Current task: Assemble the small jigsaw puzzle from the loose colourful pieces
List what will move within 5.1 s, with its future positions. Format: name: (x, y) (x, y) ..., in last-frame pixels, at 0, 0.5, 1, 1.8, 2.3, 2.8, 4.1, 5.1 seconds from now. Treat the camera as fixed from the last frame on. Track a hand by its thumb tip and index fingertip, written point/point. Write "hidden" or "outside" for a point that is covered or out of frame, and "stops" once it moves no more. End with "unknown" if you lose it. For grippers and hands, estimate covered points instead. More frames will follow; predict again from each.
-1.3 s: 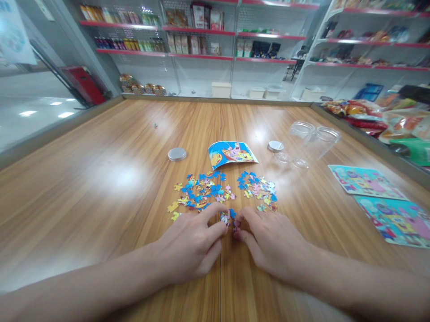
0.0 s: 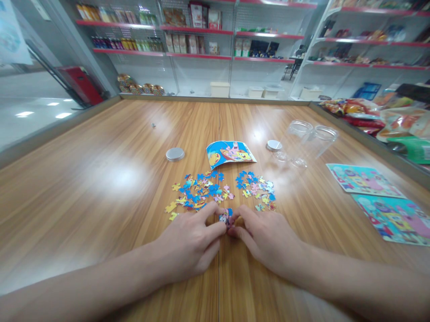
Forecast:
pink patterned puzzle piece: (231, 226) (230, 225) (231, 226) (231, 225) (231, 224) (232, 222) (243, 209) (243, 209)
left hand: (215, 236)/(222, 236) (218, 231)/(231, 223) (218, 231)/(232, 223) (218, 231)/(232, 219) (219, 231)/(230, 224) (219, 233)/(228, 231) (218, 236)/(228, 234) (219, 238)/(229, 235)
right hand: (236, 226)/(238, 225) (234, 226)/(237, 223) (234, 225)/(238, 224) (235, 225)/(237, 222) (237, 224)/(235, 220) (239, 224)/(236, 218) (247, 228)/(231, 216) (250, 195)/(248, 193)

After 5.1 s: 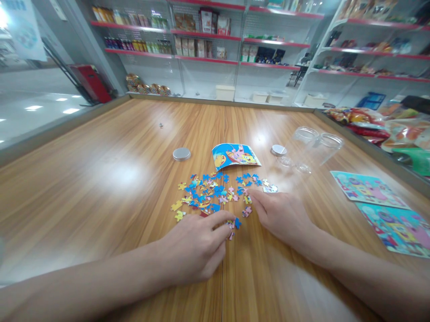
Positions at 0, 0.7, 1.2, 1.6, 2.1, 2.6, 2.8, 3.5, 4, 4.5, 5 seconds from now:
pink puzzle piece: hidden (248, 193) (245, 202) (244, 203) (246, 204) (244, 205) (244, 205) (241, 208) (241, 205) (241, 211) (243, 213)
left hand: (223, 239)/(233, 236) (222, 238)/(230, 236) (221, 238)/(230, 236) (222, 239)/(232, 237) (221, 239)/(231, 237) (222, 238)/(231, 236) (222, 240)/(231, 237) (222, 240)/(230, 237) (222, 240)/(232, 235) (222, 236)/(235, 228) (198, 183)/(207, 184)
right hand: (254, 198)/(252, 196) (253, 198)/(249, 192) (251, 202)/(242, 199) (247, 203)/(245, 200) (251, 203)/(250, 201) (249, 203)/(247, 203) (249, 204)/(247, 202) (246, 209)/(243, 206) (254, 205)/(250, 202) (247, 211)/(246, 213) (262, 217)/(240, 204)

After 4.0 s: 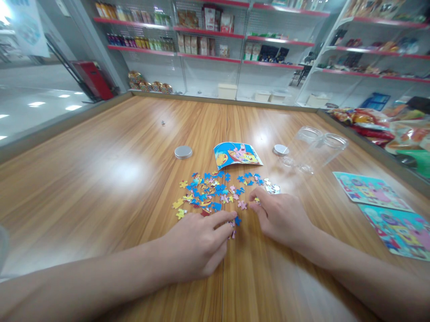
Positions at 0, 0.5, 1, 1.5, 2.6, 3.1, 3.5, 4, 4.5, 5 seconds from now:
pink puzzle piece: (243, 205) (242, 210) (244, 213) (244, 213) (243, 218) (239, 225) (237, 229) (239, 226) (240, 225) (241, 219)
left hand: (223, 239)/(233, 235) (223, 235)/(236, 227) (200, 182)/(208, 183) (203, 189)/(215, 184) (216, 226)/(233, 234) (219, 222)/(236, 230) (216, 223)/(235, 229) (211, 224)/(236, 230) (211, 227)/(234, 233) (216, 232)/(229, 242)
right hand: (255, 205)/(251, 202) (249, 211)/(247, 213) (263, 216)/(241, 203) (258, 215)/(242, 205) (251, 220)/(245, 216) (244, 226)/(245, 224) (242, 232)/(243, 229) (243, 229)/(245, 228) (244, 227)/(244, 226) (247, 222)/(249, 231)

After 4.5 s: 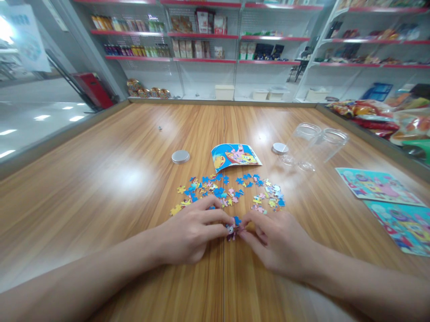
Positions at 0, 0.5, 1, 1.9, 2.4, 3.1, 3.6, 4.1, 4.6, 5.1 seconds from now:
pink puzzle piece: (240, 229) (240, 222) (243, 214) (243, 214) (243, 214) (243, 214) (243, 214) (246, 208) (247, 205) (247, 205)
left hand: (210, 232)/(234, 238) (216, 238)/(228, 248) (216, 236)/(229, 245) (211, 234)/(225, 245) (213, 233)/(225, 245) (218, 237)/(227, 246) (219, 232)/(229, 237) (214, 209)/(227, 202) (203, 194)/(214, 194) (191, 189)/(200, 203)
right hand: (244, 231)/(245, 230) (247, 226)/(250, 234) (250, 226)/(245, 227) (247, 240)/(238, 234) (246, 243)/(240, 234) (248, 236)/(245, 233) (249, 232)/(245, 233) (249, 221)/(243, 215) (249, 244)/(241, 246) (244, 268)/(231, 260)

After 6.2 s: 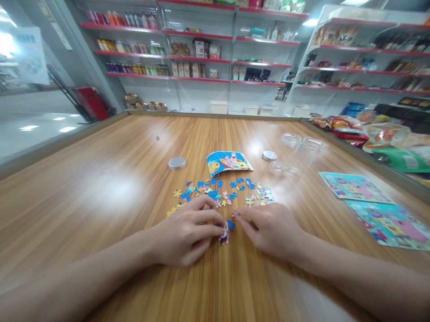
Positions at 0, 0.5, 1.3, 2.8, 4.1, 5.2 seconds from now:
small joined section of puzzle pieces: (225, 231) (225, 231) (223, 229) (228, 217) (224, 218) (227, 221)
pink puzzle piece: (236, 215) (236, 218) (243, 208) stops
pink and white puzzle piece: hidden hidden hidden (219, 231) (237, 226) (236, 229)
left hand: (210, 235)/(229, 239) (210, 235)/(231, 238) (206, 216)/(221, 216) (213, 228)/(224, 232) (214, 229)/(226, 225) (214, 232)/(230, 229)
right hand: (242, 219)/(244, 225) (244, 220)/(245, 227) (234, 237)/(233, 237) (230, 247)/(230, 244) (241, 231)/(241, 229) (245, 230)/(242, 228)

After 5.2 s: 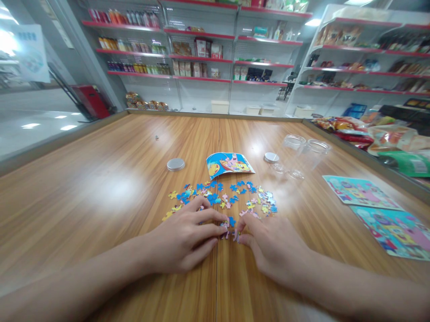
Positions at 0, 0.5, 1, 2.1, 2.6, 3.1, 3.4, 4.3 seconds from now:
small joined section of puzzle pieces: (226, 227) (227, 228) (228, 229) (223, 231) (221, 234) stops
pink and white puzzle piece: (236, 235) (232, 234) (231, 233) (234, 212) (234, 212) (234, 212) (234, 212) hidden
left hand: (213, 239)/(230, 236) (214, 243)/(232, 239) (214, 242)/(232, 238) (213, 242)/(227, 242) (198, 204)/(206, 193) (206, 209)/(209, 198) (212, 226)/(223, 208) (217, 250)/(235, 220)
right hand: (245, 236)/(243, 234) (245, 236)/(240, 235) (241, 239)/(238, 239) (241, 239)/(234, 225) (240, 246)/(234, 244) (240, 247)/(230, 241) (238, 245)/(229, 232) (235, 259)/(234, 225)

